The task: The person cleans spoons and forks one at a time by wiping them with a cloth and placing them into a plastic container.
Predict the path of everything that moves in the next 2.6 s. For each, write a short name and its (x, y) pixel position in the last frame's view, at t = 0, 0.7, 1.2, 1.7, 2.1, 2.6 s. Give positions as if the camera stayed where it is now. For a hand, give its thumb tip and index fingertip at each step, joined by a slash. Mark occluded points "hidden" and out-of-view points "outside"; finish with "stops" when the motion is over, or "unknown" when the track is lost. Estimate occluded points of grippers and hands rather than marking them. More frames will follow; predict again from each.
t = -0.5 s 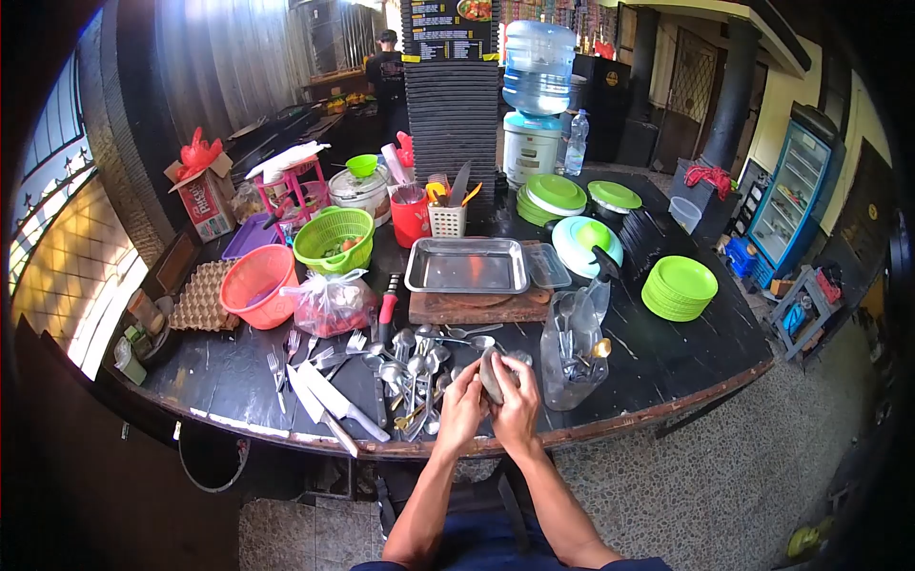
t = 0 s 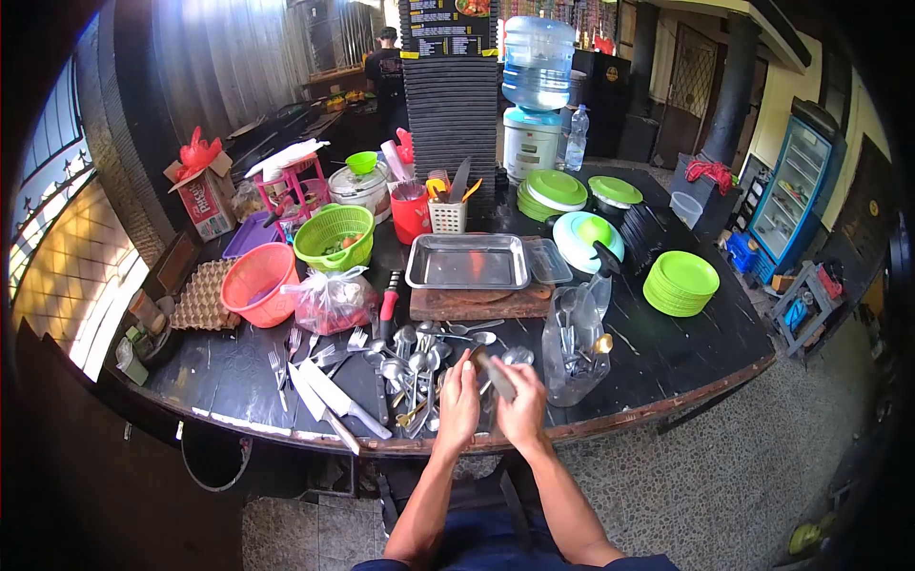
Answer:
gray wiping cloth: (499, 380) (487, 395) (462, 426) (509, 384) (489, 416) (484, 434)
gold-colored spoon: (472, 355) (455, 369) (443, 378) (486, 375) (477, 373) (451, 381)
left hand: (466, 365)/(466, 355) (465, 363)/(466, 344) (426, 358)/(440, 344) (491, 377)/(481, 371) (479, 371)/(473, 371) (445, 364)/(445, 365)
right hand: (501, 387)/(498, 357) (486, 398)/(477, 377) (471, 435)/(460, 409) (499, 381)/(502, 361) (480, 393)/(483, 390) (468, 427)/(476, 420)

